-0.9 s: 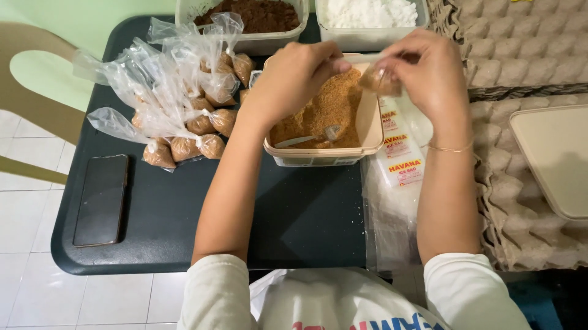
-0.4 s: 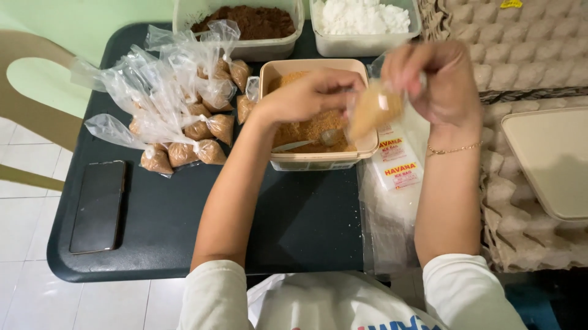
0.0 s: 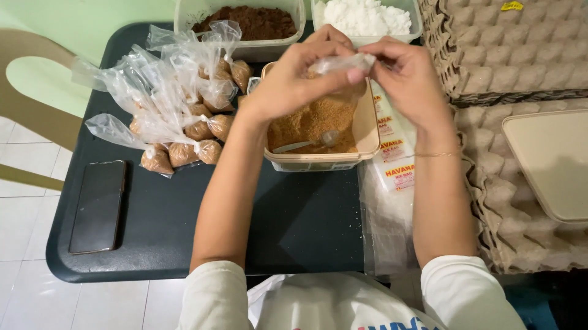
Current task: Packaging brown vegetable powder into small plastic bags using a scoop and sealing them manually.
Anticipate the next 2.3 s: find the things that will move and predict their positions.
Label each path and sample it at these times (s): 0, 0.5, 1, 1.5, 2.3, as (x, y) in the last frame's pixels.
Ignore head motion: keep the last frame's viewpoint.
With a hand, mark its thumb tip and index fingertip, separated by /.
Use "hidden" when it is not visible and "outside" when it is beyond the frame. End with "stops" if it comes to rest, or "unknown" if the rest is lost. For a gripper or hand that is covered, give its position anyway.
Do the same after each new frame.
small plastic bag of brown powder: (347, 82) (350, 66) (345, 85) (360, 64) (356, 82)
left hand: (355, 80)/(360, 75) (365, 63)/(351, 55) (349, 60)/(349, 54) (353, 42)/(347, 40) (369, 59)/(361, 56)
right hand: (361, 65)/(353, 54) (366, 52)/(364, 51) (361, 63)/(358, 60) (357, 48)/(361, 39) (365, 46)/(373, 38)

